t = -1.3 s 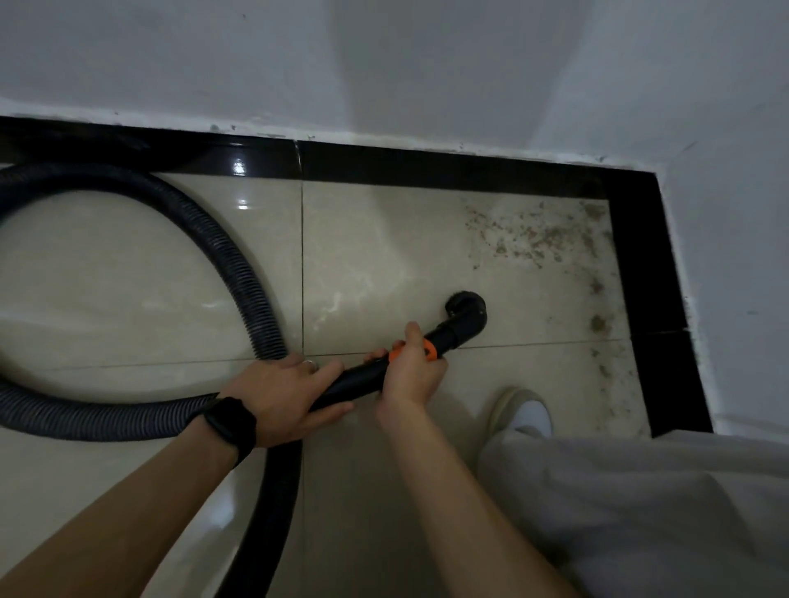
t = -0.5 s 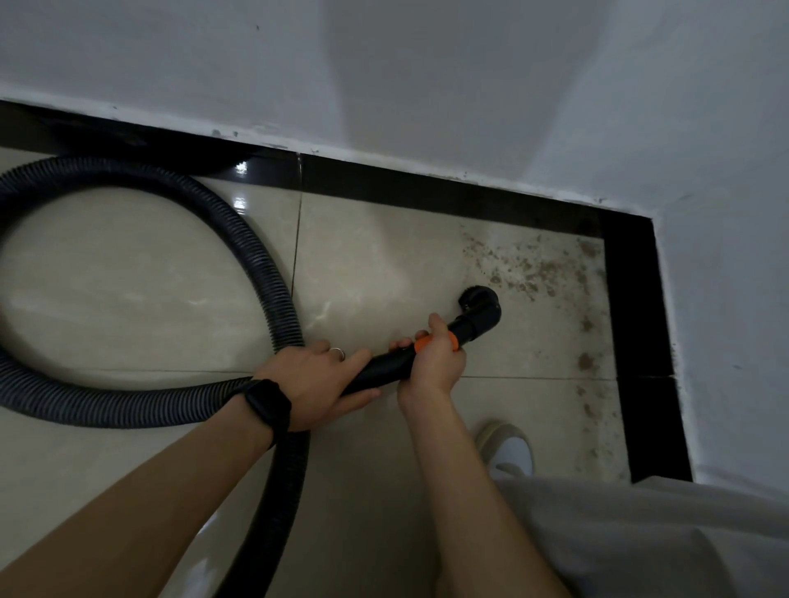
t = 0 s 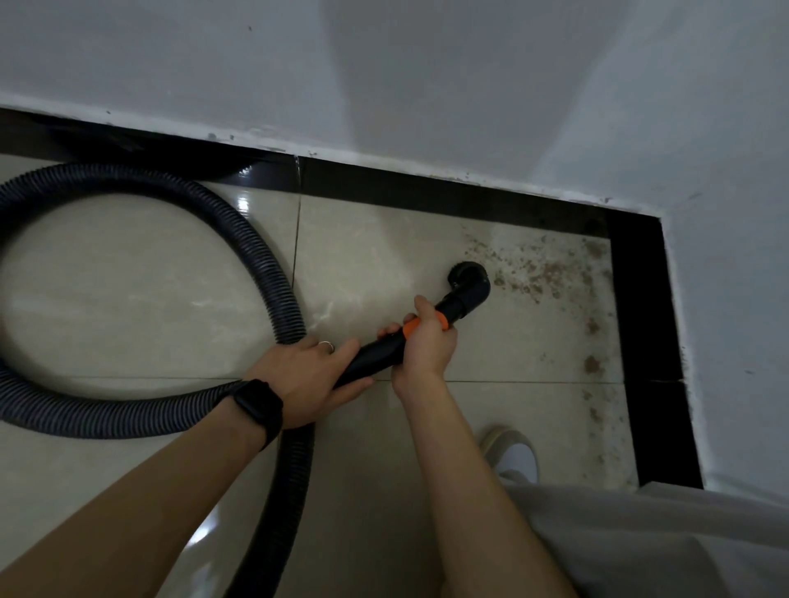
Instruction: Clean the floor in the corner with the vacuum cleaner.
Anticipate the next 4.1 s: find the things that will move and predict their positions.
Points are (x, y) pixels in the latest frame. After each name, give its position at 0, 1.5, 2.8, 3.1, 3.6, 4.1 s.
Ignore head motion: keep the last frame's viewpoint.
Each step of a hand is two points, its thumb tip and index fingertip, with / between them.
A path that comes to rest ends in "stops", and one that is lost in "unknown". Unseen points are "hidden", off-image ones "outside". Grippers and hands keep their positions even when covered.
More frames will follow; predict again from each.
black vacuum hose with handle and brush nozzle: (380, 353) (324, 312) (417, 354) (417, 338) (434, 303) (419, 311)
left hand: (368, 387)/(354, 352) (323, 337)/(296, 327) (417, 378)/(394, 351) (415, 362)/(393, 337) (438, 321)/(414, 307) (425, 331)/(399, 317)
right hand: (408, 302)/(420, 311) (346, 254)/(362, 263) (438, 306)/(446, 311) (435, 290)/(444, 295) (460, 252)/(459, 267) (441, 264)/(444, 270)

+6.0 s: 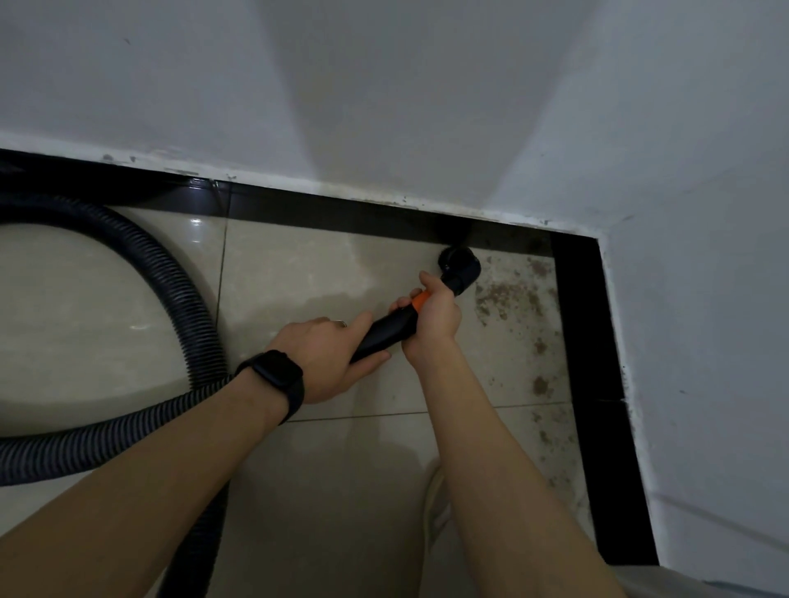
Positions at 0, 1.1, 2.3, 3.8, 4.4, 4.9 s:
black vacuum hose with handle and brush nozzle: (388, 329) (409, 407) (419, 350) (436, 396) (441, 375) (443, 347)
left hand: (389, 349)/(365, 333) (407, 432)/(387, 399) (419, 365)/(396, 343) (439, 423)/(418, 387) (441, 389)/(421, 362) (442, 363)/(419, 339)
right hand: (409, 282)/(416, 287) (441, 358)/(446, 365) (444, 302)/(449, 305) (470, 357)/(475, 364) (470, 331)/(473, 334) (464, 304)/(470, 308)

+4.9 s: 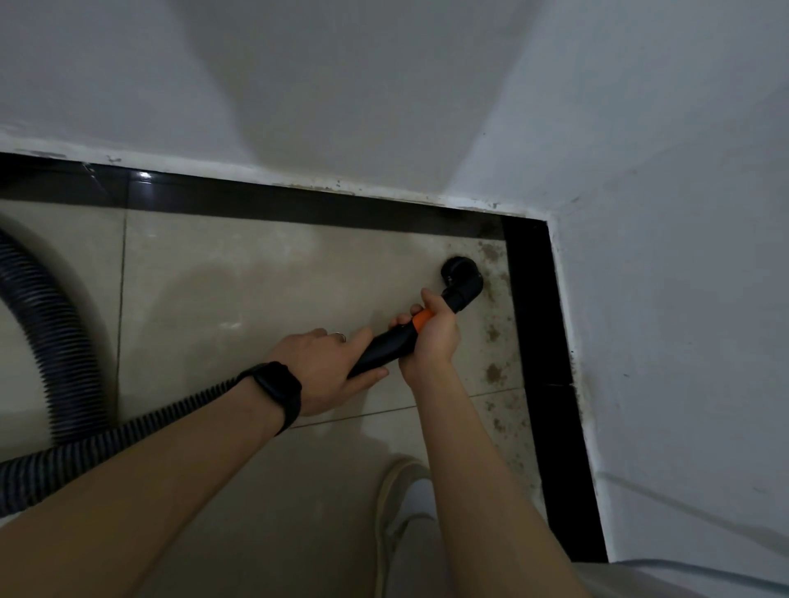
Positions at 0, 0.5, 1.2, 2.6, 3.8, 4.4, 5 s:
black vacuum hose with handle and brush nozzle: (388, 345) (384, 315) (383, 301) (413, 298) (421, 318) (429, 304) (354, 316)
left hand: (386, 365)/(363, 339) (383, 337)/(361, 312) (353, 329)/(352, 300) (409, 336)/(396, 327) (407, 364)/(407, 347) (407, 337)/(399, 329) (333, 359)/(322, 343)
right hand: (411, 297)/(417, 301) (413, 266)/(415, 292) (415, 257)/(417, 264) (451, 250)/(455, 270) (454, 277)/(460, 286) (459, 262)/(468, 268) (394, 266)/(408, 273)

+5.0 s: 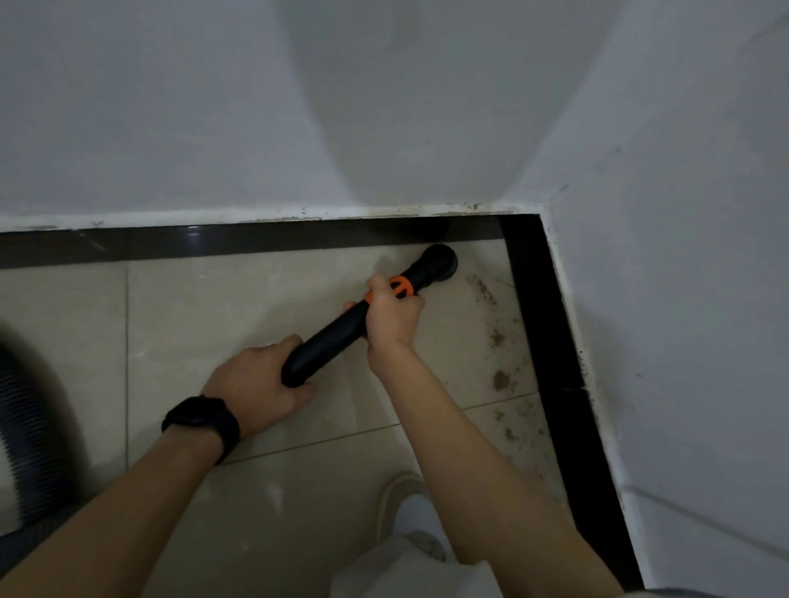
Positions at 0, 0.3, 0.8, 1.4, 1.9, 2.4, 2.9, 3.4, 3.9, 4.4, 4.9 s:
black vacuum hose with handle and brush nozzle: (334, 337) (311, 359) (364, 346) (407, 336) (344, 353) (371, 353) (407, 342) (314, 367) (382, 368) (394, 366) (331, 384)
left hand: (313, 382)/(302, 367) (287, 410)/(282, 355) (351, 392)/(346, 365) (397, 377)/(387, 355) (331, 399)/(323, 375) (359, 405)/(351, 382) (399, 384)/(387, 368) (307, 413)/(300, 390) (366, 418)/(360, 392) (382, 412)/(375, 390) (318, 432)/(316, 406)
right hand: (370, 283)/(390, 287) (349, 305)/(368, 310) (400, 289)/(419, 298) (431, 280)/(447, 289) (380, 296)/(401, 303) (401, 296)/(427, 310) (425, 283)/(442, 297) (354, 304)/(386, 317) (417, 317)/(438, 325) (427, 312)/(444, 322) (375, 326)/(399, 336)

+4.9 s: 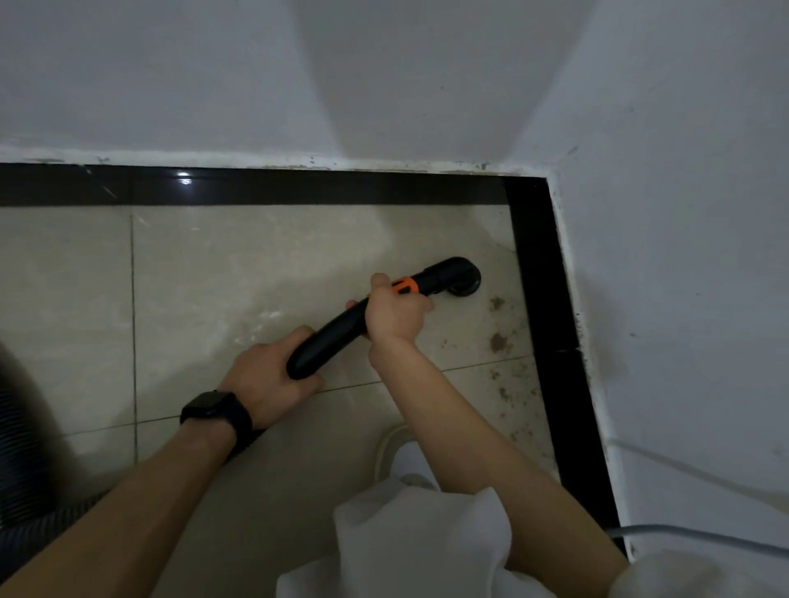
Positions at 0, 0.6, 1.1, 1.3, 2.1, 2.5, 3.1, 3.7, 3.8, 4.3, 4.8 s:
black vacuum hose with handle and brush nozzle: (335, 334) (412, 333) (348, 341) (323, 357) (406, 345) (372, 330) (374, 330) (420, 291) (415, 287) (306, 336) (314, 379)
left hand: (322, 378)/(320, 354) (398, 375)/(392, 356) (334, 383)/(333, 359) (308, 403)/(310, 373) (391, 389)/(388, 365) (361, 372)/(356, 352) (356, 373)/(356, 345) (408, 332)/(400, 305) (403, 328)/(398, 300) (284, 378)/(279, 358) (279, 425)/(283, 400)
right hand: (380, 280)/(402, 292) (443, 285)/(459, 296) (391, 290)/(414, 301) (371, 299)/(393, 313) (443, 297)/(456, 310) (416, 278)/(434, 293) (410, 282)/(430, 291) (434, 244)/(453, 245) (429, 238)/(448, 242) (354, 286)/(376, 302) (360, 319)/(385, 353)

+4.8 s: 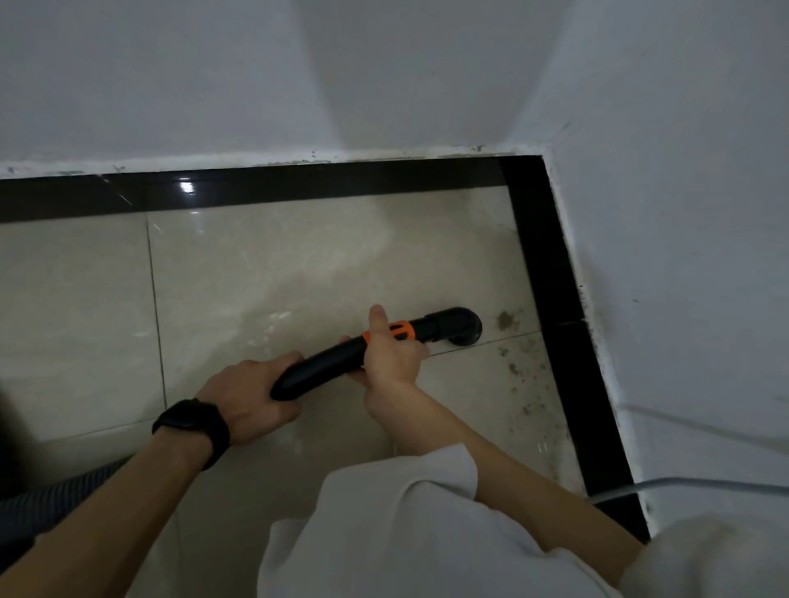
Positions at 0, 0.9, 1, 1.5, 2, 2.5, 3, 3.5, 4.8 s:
black vacuum hose with handle and brush nozzle: (330, 363) outside outside hidden hidden hidden hidden hidden hidden
left hand: (301, 406)/(302, 384) outside outside unknown
right hand: (369, 303)/(395, 336) outside outside unknown

